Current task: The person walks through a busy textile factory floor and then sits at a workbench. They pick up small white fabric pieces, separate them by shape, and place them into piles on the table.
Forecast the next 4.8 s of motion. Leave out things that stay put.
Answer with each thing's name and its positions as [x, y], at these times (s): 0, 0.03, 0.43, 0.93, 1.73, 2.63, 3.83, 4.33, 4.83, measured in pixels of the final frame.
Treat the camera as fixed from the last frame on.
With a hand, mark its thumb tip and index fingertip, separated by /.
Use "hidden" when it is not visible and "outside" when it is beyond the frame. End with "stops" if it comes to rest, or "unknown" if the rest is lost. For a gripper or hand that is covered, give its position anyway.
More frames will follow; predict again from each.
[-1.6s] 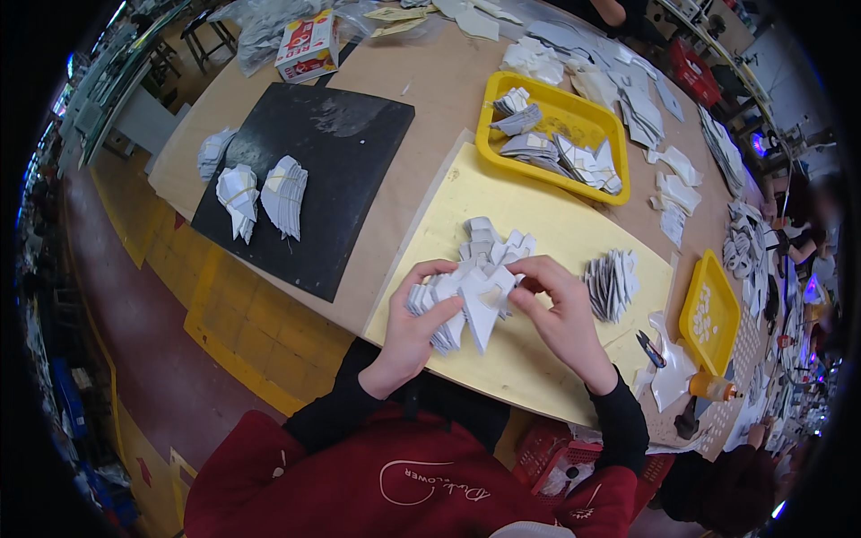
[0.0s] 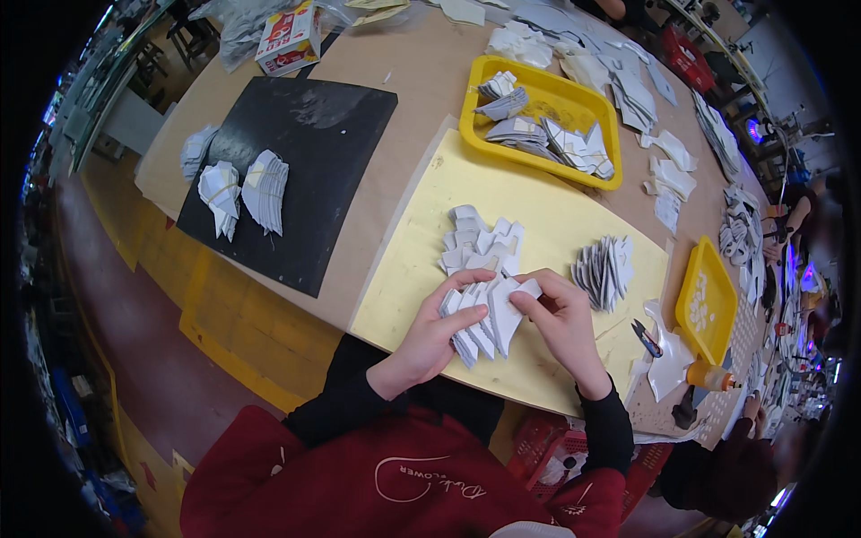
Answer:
fanned stack of white fabric pieces: [484, 315] [483, 315] [483, 309] [438, 292] [428, 283] [467, 292] [452, 311] [490, 311] [483, 300]
left hand: [481, 312]/[489, 276] [480, 312]/[489, 276] [480, 307]/[488, 273] [435, 281]/[447, 248] [411, 268]/[434, 236] [438, 260]/[472, 239] [419, 261]/[426, 263] [473, 311]/[472, 288] [482, 305]/[478, 287]
right hand: [514, 300]/[513, 285] [516, 297]/[515, 284] [514, 296]/[510, 280] [515, 256]/[513, 242] [492, 254]/[500, 224] [498, 272]/[503, 254] [472, 298]/[468, 284] [500, 308]/[504, 293] [621, 274]/[630, 257]

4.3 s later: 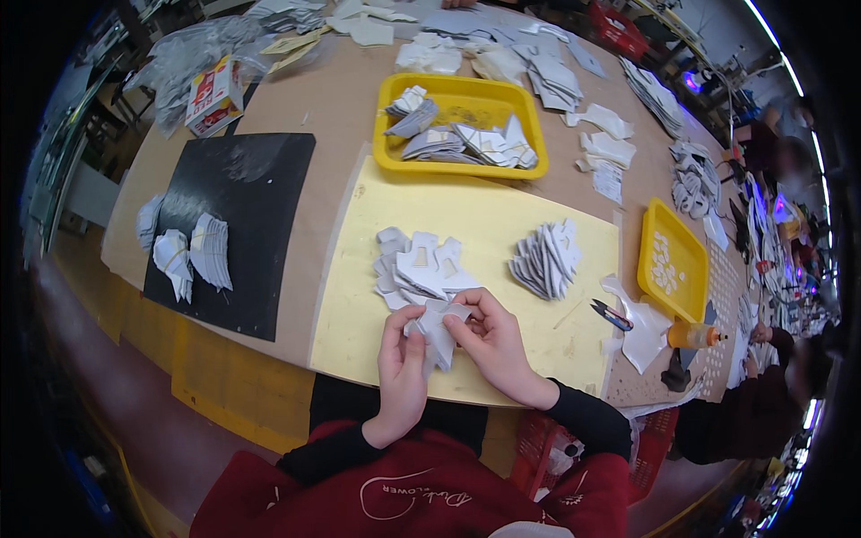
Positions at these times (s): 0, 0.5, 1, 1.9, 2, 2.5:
loose pile of white fabric pieces: [420, 266] [420, 266] [420, 266] [413, 288] [419, 289] [417, 307]
left hand: [420, 331]/[416, 310] [428, 324]/[420, 308] [400, 280]/[371, 224] [410, 319]/[395, 245] [412, 321]/[399, 243] [439, 326]/[385, 245]
right hand: [446, 323]/[448, 308] [567, 263]/[574, 244] [460, 282]/[475, 223] [429, 315]/[426, 255] [432, 317]/[435, 247] [434, 326]/[424, 264]

